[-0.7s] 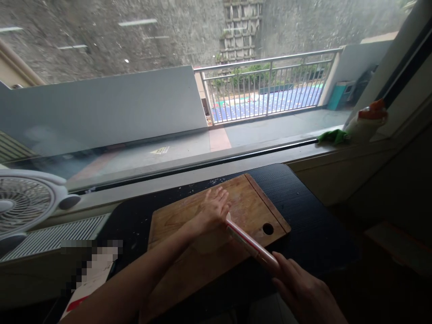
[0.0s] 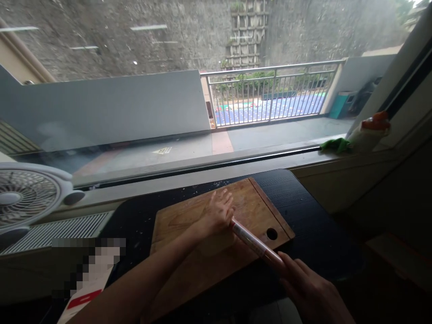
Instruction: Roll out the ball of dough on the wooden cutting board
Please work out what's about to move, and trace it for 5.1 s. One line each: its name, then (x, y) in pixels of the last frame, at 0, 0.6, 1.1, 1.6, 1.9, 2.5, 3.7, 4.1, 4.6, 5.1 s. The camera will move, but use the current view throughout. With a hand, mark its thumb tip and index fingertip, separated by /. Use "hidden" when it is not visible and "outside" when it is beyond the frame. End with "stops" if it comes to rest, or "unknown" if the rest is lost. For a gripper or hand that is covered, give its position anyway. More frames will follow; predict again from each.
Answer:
wooden rolling pin with red label: (252, 241) (251, 236) (252, 232) (215, 230) (198, 217) (188, 230) (178, 257) (174, 256) (172, 259) (175, 260)
pale round of dough: (216, 240) (216, 241) (216, 240) (212, 233) (211, 237) (208, 239) (207, 243) (201, 246) (202, 243) (199, 246)
left hand: (234, 208)/(235, 198) (232, 209)/(233, 199) (238, 194)/(239, 188) (189, 244)/(189, 224) (179, 234)/(181, 218) (169, 249)/(174, 229) (153, 297)/(158, 274) (154, 294)/(157, 270) (151, 297)/(151, 276) (155, 305)/(154, 280)
right hand: (287, 278)/(279, 253) (287, 265)/(281, 245) (283, 262)/(278, 243) (245, 231)/(241, 220) (223, 197)/(222, 198) (209, 205)/(211, 197) (187, 214)/(190, 204) (172, 217)/(177, 201) (167, 218)/(173, 203) (178, 218)/(183, 208)

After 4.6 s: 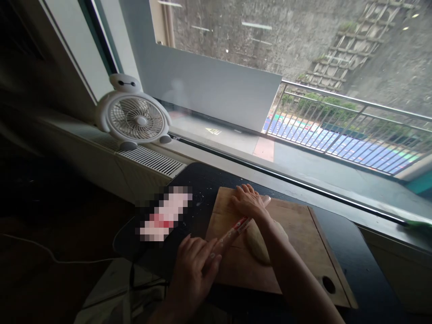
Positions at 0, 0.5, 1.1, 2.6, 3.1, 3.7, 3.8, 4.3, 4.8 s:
wooden rolling pin with red label: (232, 235) (236, 239) (240, 223) (275, 218) (277, 218) (288, 228) (290, 229) (292, 236) (295, 240)
left hand: (216, 257)/(220, 240) (220, 266)/(225, 246) (222, 234)/(225, 222) (263, 202)/(257, 202) (259, 203)/(255, 198) (245, 196)/(246, 197) (244, 195)/(245, 197) (243, 192)/(245, 194) (241, 197)/(243, 199)
right hand: (233, 197)/(238, 186) (244, 204)/(245, 196) (264, 205)/(266, 200) (297, 227)/(294, 223) (303, 235)/(300, 232) (310, 265)/(305, 254) (309, 264)/(302, 254) (308, 273)/(305, 260) (318, 283)/(311, 274)

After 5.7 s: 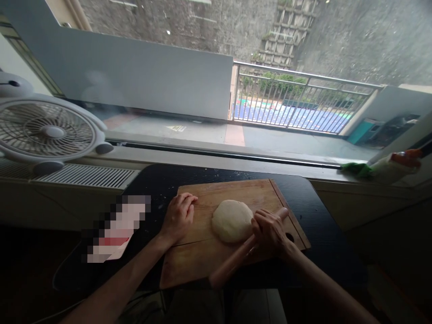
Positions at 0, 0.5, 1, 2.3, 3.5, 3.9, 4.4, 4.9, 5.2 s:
wooden rolling pin with red label: (250, 245) (248, 234) (251, 238) (248, 245) (223, 244) (230, 201) (218, 202) (206, 201) (213, 205)
left hand: (192, 205)/(198, 200) (193, 206)/(199, 200) (193, 206)/(199, 200) (187, 206)/(196, 201) (183, 196)/(193, 197) (199, 207)/(202, 198) (205, 221)/(204, 204) (206, 225)/(201, 209) (209, 222)/(207, 206)
right hand: (250, 217)/(255, 227) (255, 210)/(260, 219) (250, 218)/(255, 224) (248, 253)/(237, 238) (230, 249)/(221, 229) (230, 206)/(221, 201) (266, 196)/(262, 189) (270, 196)/(267, 190) (276, 195)/(276, 191)

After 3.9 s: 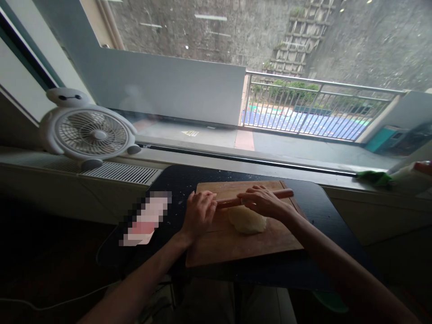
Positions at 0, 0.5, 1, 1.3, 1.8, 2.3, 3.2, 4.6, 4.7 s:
wooden rolling pin with red label: (244, 200) (233, 201) (222, 199) (228, 203) (242, 214) (242, 207) (242, 210) (244, 203) (239, 210)
left hand: (217, 203)/(219, 196) (221, 217)/(220, 202) (221, 220)/(217, 206) (224, 218)/(222, 203) (226, 225)/(230, 214) (242, 207)/(236, 206) (235, 204)/(232, 204) (244, 205)/(242, 199) (235, 216)/(238, 203)
right hand: (244, 204)/(236, 199) (278, 199)/(274, 191) (282, 198)/(279, 193) (288, 198)/(288, 195) (278, 196)/(271, 194) (265, 206)/(263, 198) (264, 218)/(265, 202) (268, 200)/(268, 193) (266, 200)/(267, 192)

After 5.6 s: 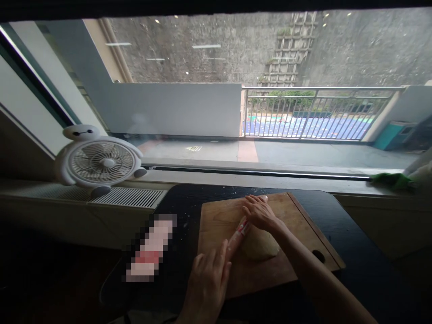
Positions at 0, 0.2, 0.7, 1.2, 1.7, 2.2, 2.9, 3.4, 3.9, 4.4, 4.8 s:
wooden rolling pin with red label: (236, 239) (236, 240) (239, 242) (244, 244) (244, 244) (240, 245) (250, 236) (249, 234) (251, 237) (246, 241) (236, 249)
left hand: (228, 264)/(229, 241) (228, 263)/(228, 242) (227, 273)/(229, 248) (241, 291)/(241, 261) (249, 290)/(243, 257) (248, 292)/(244, 261) (203, 253)/(205, 240) (246, 205)/(246, 208) (242, 208)/(244, 204) (236, 216)/(238, 208) (229, 237)/(232, 221)
right hand: (244, 207)/(244, 206) (247, 207)/(247, 208) (250, 215)/(249, 204) (245, 220)/(241, 208) (242, 226)/(235, 216) (232, 232)/(224, 223) (243, 236)/(235, 224) (265, 262)/(252, 236) (261, 253)/(260, 235) (260, 246)/(258, 229) (256, 263)/(252, 244)

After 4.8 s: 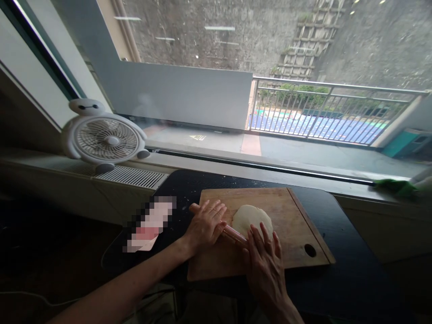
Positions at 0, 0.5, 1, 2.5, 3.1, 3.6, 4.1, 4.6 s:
wooden rolling pin with red label: (232, 234) (233, 232) (237, 226) (248, 231) (247, 229) (246, 237) (243, 263) (246, 266)
pale round of dough: (252, 224) (252, 223) (253, 222) (258, 217) (257, 214) (257, 217) (257, 217) (258, 247)
wooden cutting board: (254, 229) (254, 229) (254, 229) (254, 229) (254, 229) (252, 222) (251, 241) (258, 248)
left hand: (226, 222)/(230, 208) (230, 225)/(232, 209) (239, 216)/(239, 203) (247, 214)/(245, 205) (248, 219)/(247, 205) (251, 233)/(250, 216) (246, 258)/(248, 237) (249, 257)/(249, 240)
right hand: (249, 249)/(247, 231) (252, 247)/(252, 230) (259, 236)/(258, 221) (278, 221)/(278, 211) (271, 212)/(271, 205) (266, 187)/(267, 185) (276, 207)/(279, 206) (277, 249)/(273, 232)

